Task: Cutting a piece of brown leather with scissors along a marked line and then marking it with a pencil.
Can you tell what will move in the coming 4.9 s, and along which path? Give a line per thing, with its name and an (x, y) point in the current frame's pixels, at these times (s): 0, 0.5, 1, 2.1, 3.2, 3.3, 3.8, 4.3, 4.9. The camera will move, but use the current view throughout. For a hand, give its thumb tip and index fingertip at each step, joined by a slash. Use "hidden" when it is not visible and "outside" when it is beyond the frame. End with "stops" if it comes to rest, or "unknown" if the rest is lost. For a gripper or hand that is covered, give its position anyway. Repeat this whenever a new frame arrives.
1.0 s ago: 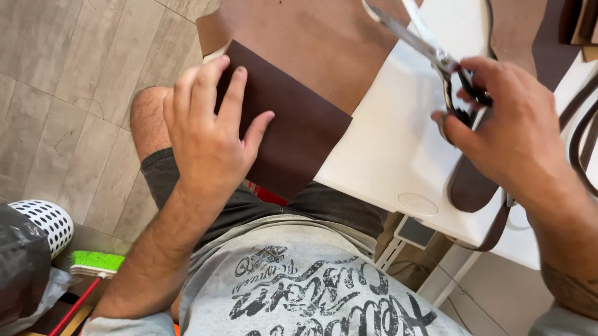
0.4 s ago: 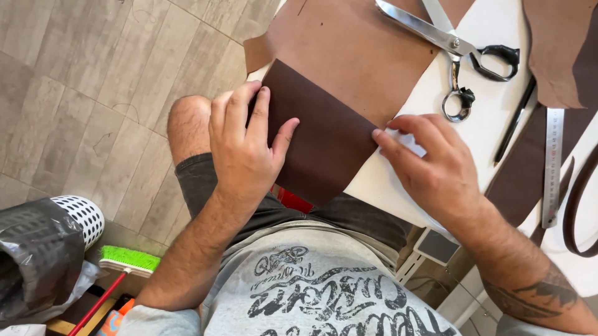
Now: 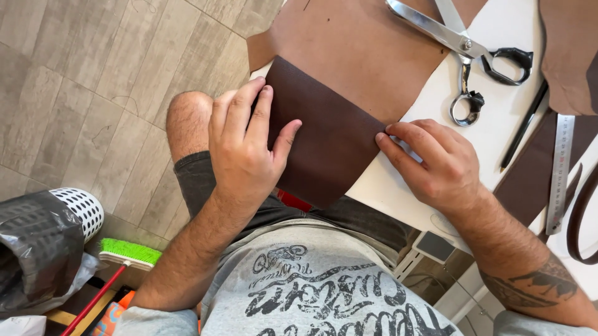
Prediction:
black pencil: (524, 124) (524, 124) (524, 124) (524, 124) (524, 124) (524, 124) (524, 124) (590, 154) (463, 138)
left hand: (297, 114)/(269, 87) (301, 110)/(277, 87) (261, 177)/(234, 154) (272, 173)/(255, 163) (331, 192)/(334, 180) (359, 162)/(367, 148) (371, 154)/(387, 131) (364, 151)/(388, 136) (362, 152)/(390, 133)
right hand: (385, 132)/(393, 138) (393, 123)/(405, 131) (395, 127)/(391, 127) (421, 122)/(407, 122) (387, 154)/(383, 154) (386, 152)/(387, 160) (502, 140)/(534, 127) (533, 146)/(535, 152) (428, 124)/(436, 124)

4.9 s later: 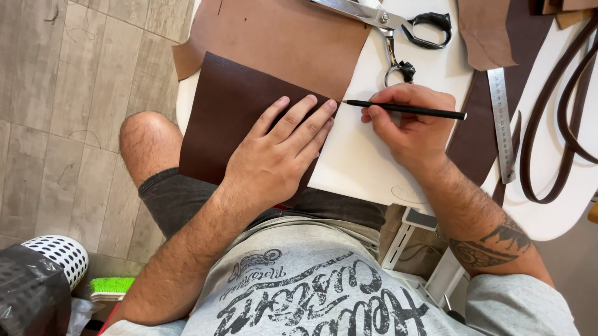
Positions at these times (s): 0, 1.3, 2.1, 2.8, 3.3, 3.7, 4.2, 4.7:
dark brown square leather piece: (254, 126) (252, 126) (254, 129) (256, 130) (249, 130) (243, 131) (258, 128) (263, 123)
black pencil: (404, 109) (384, 106) (369, 107) (370, 106) (329, 82) (327, 64) (349, 87) (349, 92)
left hand: (308, 143)/(332, 119) (310, 143)/(329, 120) (314, 143)/(307, 114) (312, 147)/(301, 112) (309, 148)/(299, 109) (278, 125)/(288, 106) (299, 141)/(255, 59) (296, 132)/(255, 88)
right hand: (367, 102)/(374, 101) (349, 96)/(355, 102) (348, 95)/(344, 96) (346, 95)/(343, 98) (301, 76)/(295, 79) (299, 53)/(288, 56) (328, 72)/(327, 66) (327, 70)/(325, 72)

